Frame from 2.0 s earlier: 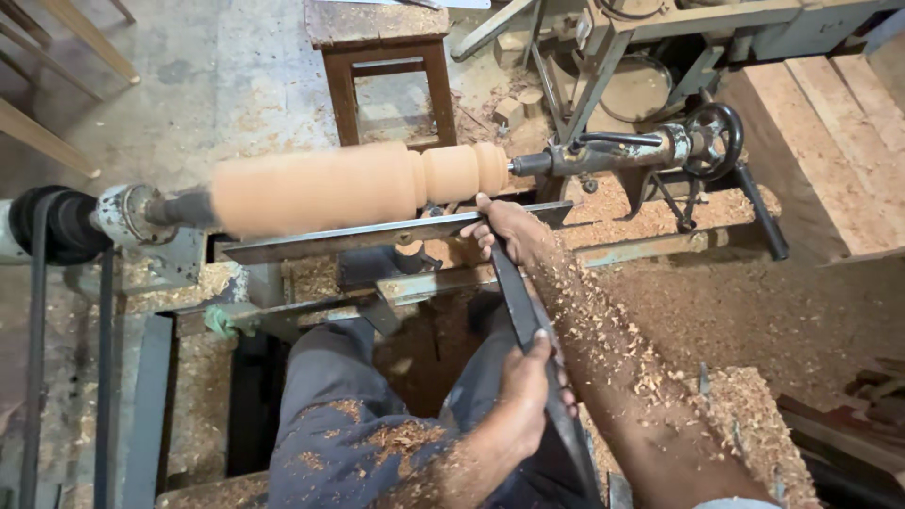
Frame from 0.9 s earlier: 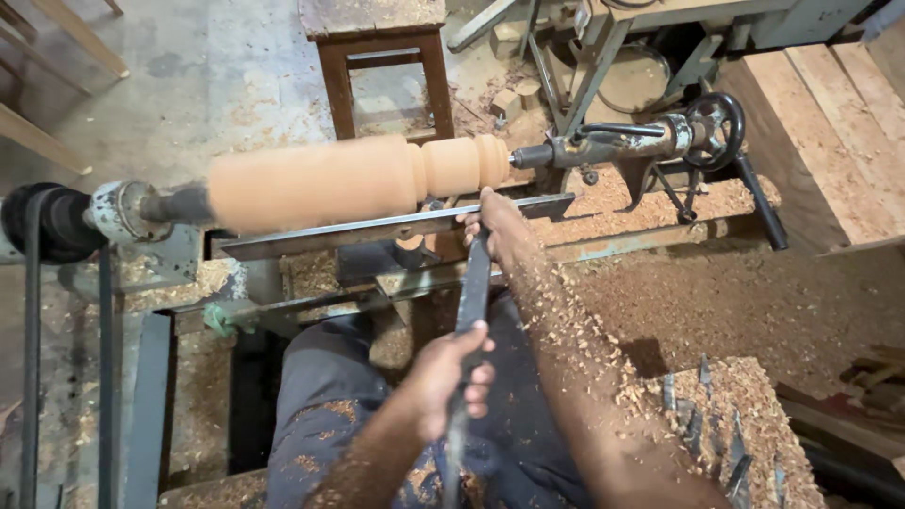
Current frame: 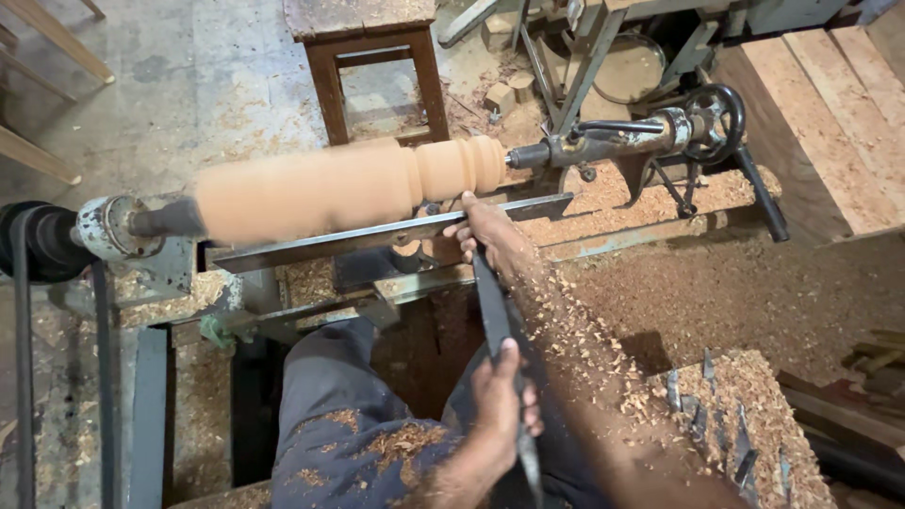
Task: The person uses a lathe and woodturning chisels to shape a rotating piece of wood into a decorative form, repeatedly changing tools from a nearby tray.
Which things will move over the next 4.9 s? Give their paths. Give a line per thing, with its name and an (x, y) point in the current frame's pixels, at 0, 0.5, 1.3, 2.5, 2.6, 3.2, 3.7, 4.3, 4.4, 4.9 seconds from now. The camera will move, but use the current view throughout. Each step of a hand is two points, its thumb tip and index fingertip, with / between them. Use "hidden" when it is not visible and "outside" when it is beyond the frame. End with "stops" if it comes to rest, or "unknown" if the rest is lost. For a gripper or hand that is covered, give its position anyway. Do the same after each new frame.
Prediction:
long flat steel turning chisel: (505, 353) (499, 353) (434, 355) (541, 347) (545, 348) (463, 356) (539, 351) (473, 353) (453, 350) (487, 351)
left hand: (509, 345)/(519, 370) (505, 345)/(513, 369) (441, 339)/(446, 369) (546, 336)/(565, 345) (553, 337)/(565, 342) (471, 344)/(478, 372) (547, 340)/(569, 346) (481, 341)/(488, 369) (462, 340)/(467, 366) (497, 341)/(505, 369)
right hand: (466, 193)/(447, 213) (460, 192)/(445, 213) (474, 192)/(455, 215) (460, 200)/(454, 229) (456, 204)/(455, 236) (476, 193)/(456, 215) (456, 198)/(449, 224) (468, 191)/(451, 213) stops

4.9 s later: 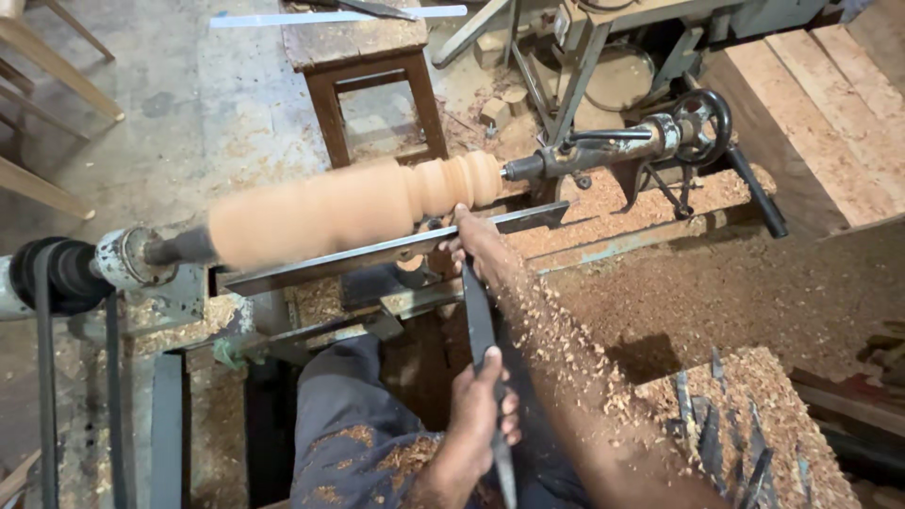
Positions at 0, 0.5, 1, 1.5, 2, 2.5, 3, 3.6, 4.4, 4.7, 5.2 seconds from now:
long flat steel turning chisel: (486, 359) (430, 355) (433, 355) (482, 354) (471, 347) (512, 348) (479, 355) (496, 350) (545, 338) (549, 343) (507, 352)
left hand: (493, 349)/(503, 375) (438, 343)/(443, 371) (438, 343)/(445, 372) (488, 344)/(497, 371) (477, 339)/(484, 365) (519, 337)/(529, 365) (486, 350)/(497, 377) (506, 346)/(516, 373) (554, 332)/(576, 338) (561, 333)/(578, 333) (515, 347)/(527, 370)
right hand: (460, 202)/(446, 224) (469, 198)/(449, 224) (468, 200)/(450, 224) (468, 198)/(452, 222) (477, 191)/(453, 216) (464, 199)/(448, 222) (469, 200)/(452, 227) (476, 195)/(460, 222) (461, 205)/(456, 238) (460, 206)/(450, 234) (458, 198)/(448, 227)

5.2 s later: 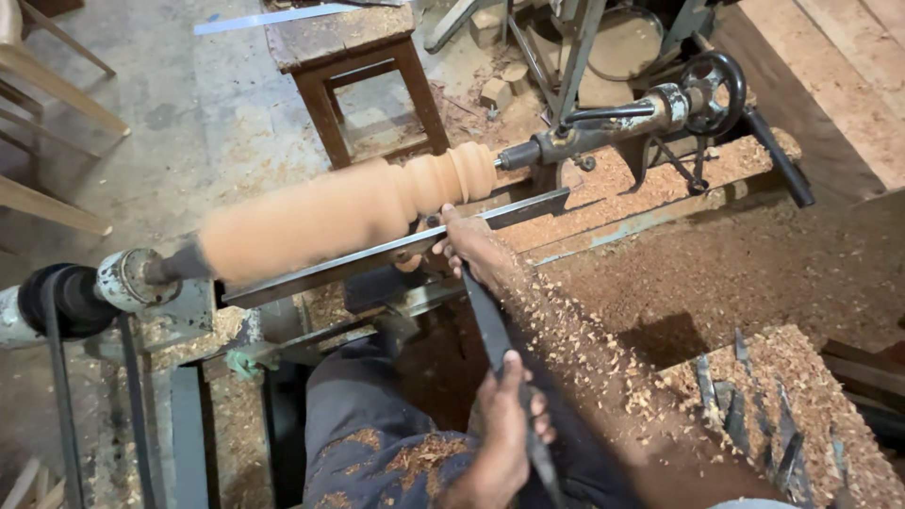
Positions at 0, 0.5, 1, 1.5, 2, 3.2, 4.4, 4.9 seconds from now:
long flat steel turning chisel: (503, 361) (514, 352) (526, 354) (496, 363) (506, 361) (466, 380) (492, 366) (433, 380)
left hand: (509, 357)/(524, 379) (522, 349)/(536, 371) (533, 355)/(547, 375) (501, 357)/(517, 379) (514, 356)/(526, 379) (468, 372)/(482, 396) (492, 355)/(508, 377) (434, 375)/(445, 400)
right hand: (446, 204)/(439, 234) (447, 208)/(441, 232) (444, 206)/(439, 237) (438, 215)/(436, 245) (441, 213)/(432, 239) (427, 227)/(416, 256) (428, 222)/(422, 250) (433, 222)/(417, 252)

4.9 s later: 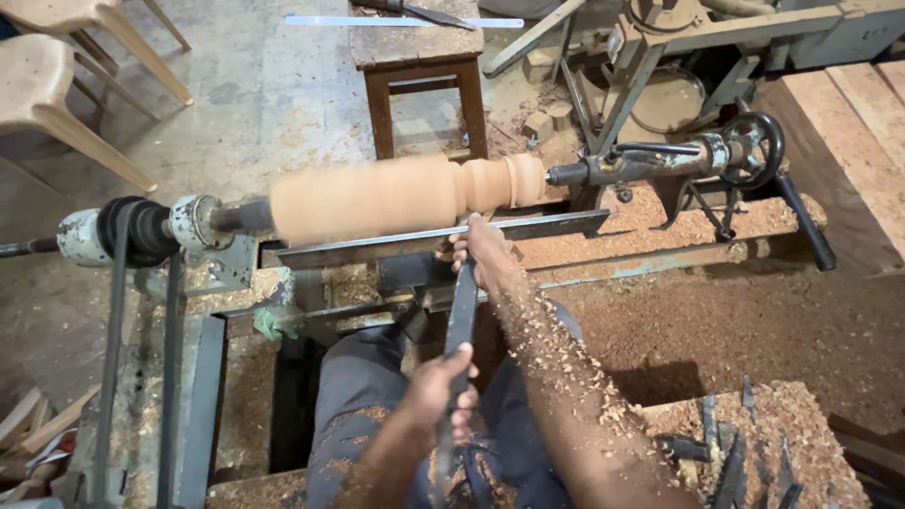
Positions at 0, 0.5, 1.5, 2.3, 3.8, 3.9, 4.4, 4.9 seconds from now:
long flat steel turning chisel: (457, 356) (498, 360) (512, 350) (514, 350) (632, 408) (622, 397) (574, 339) (581, 333)
left hand: (464, 346)/(470, 372) (507, 353)/(516, 379) (523, 339)/(532, 365) (525, 344)/(533, 370) (640, 412)/(650, 418) (630, 396)/(629, 398) (582, 332)/(596, 333) (590, 327)/(602, 330)
right hand: (475, 212)/(456, 237) (485, 214)/(471, 242) (500, 206)/(487, 227) (499, 206)/(482, 237) (560, 248)/(555, 291) (565, 234)/(555, 275) (524, 205)/(514, 232) (533, 207)/(521, 234)

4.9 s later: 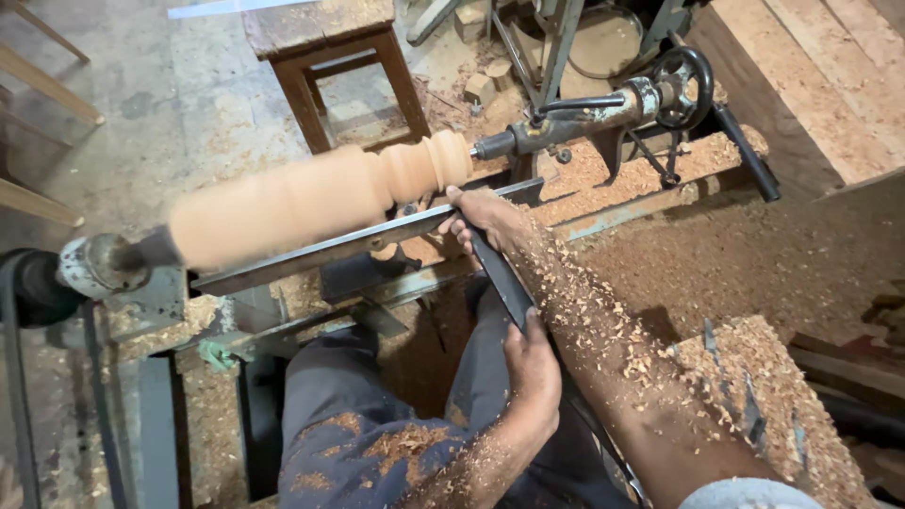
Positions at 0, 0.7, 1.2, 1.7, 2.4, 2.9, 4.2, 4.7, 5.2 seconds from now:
long flat steel turning chisel: (526, 317) (486, 330) (502, 332) (535, 319) (518, 325) (517, 324) (581, 301) (557, 312) (597, 299)
left hand: (530, 312)/(545, 312) (495, 321)/(505, 345) (505, 324)/(517, 345) (538, 312)/(554, 319) (524, 317)/(536, 335) (528, 316)/(537, 336) (582, 292)/(562, 304) (567, 310)/(575, 321) (602, 296)/(591, 298)
right hand: (465, 191)/(457, 221) (466, 185)/(452, 213) (461, 186)/(451, 219) (468, 190)/(460, 223) (464, 189)/(456, 222) (465, 192)/(458, 224) (481, 185)/(483, 221) (481, 180)/(472, 210) (478, 190)/(486, 221)

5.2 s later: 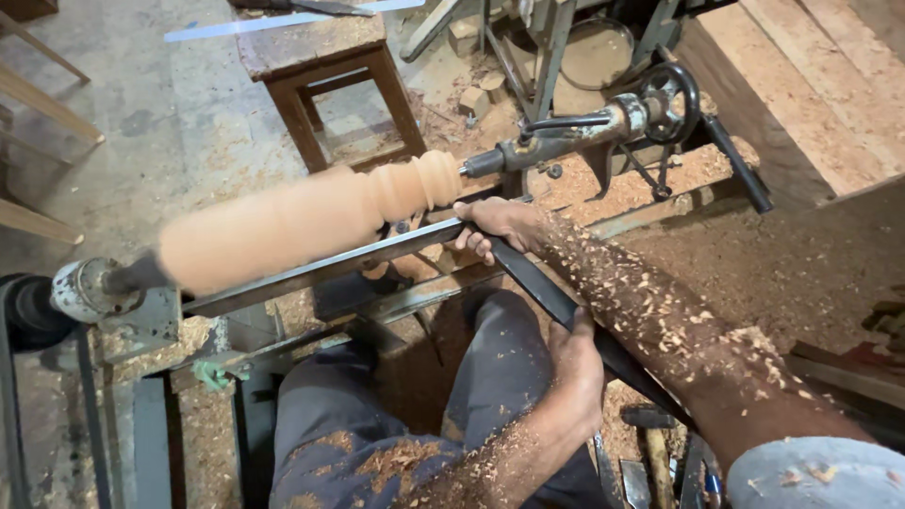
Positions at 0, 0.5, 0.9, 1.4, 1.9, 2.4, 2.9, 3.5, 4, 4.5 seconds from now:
long flat steel turning chisel: (574, 318) (500, 345) (507, 347) (485, 342) (492, 341) (546, 355) (642, 482) (614, 497) (614, 484) (614, 484)
dark round steel gouge: (743, 471) (743, 471) (743, 471) (743, 471) (743, 471) (743, 471) (743, 471) (743, 471) (743, 471) (721, 488)
left hand: (581, 314)/(573, 315) (518, 336)/(521, 349) (521, 340)/(529, 356) (498, 332)/(501, 352) (503, 333)/(507, 350) (555, 347)/(562, 354) (435, 378)/(444, 397) (441, 410)/(449, 417) (443, 415)/(452, 418) (422, 408)/(432, 411)
right hand: (456, 211)/(464, 241) (456, 196)/(439, 224) (455, 199)/(447, 235) (463, 187)/(449, 222) (459, 189)/(446, 221) (480, 203)/(474, 242) (630, 360)/(621, 391) (606, 411)/(593, 432) (670, 447)/(693, 453) (695, 478)/(700, 463)

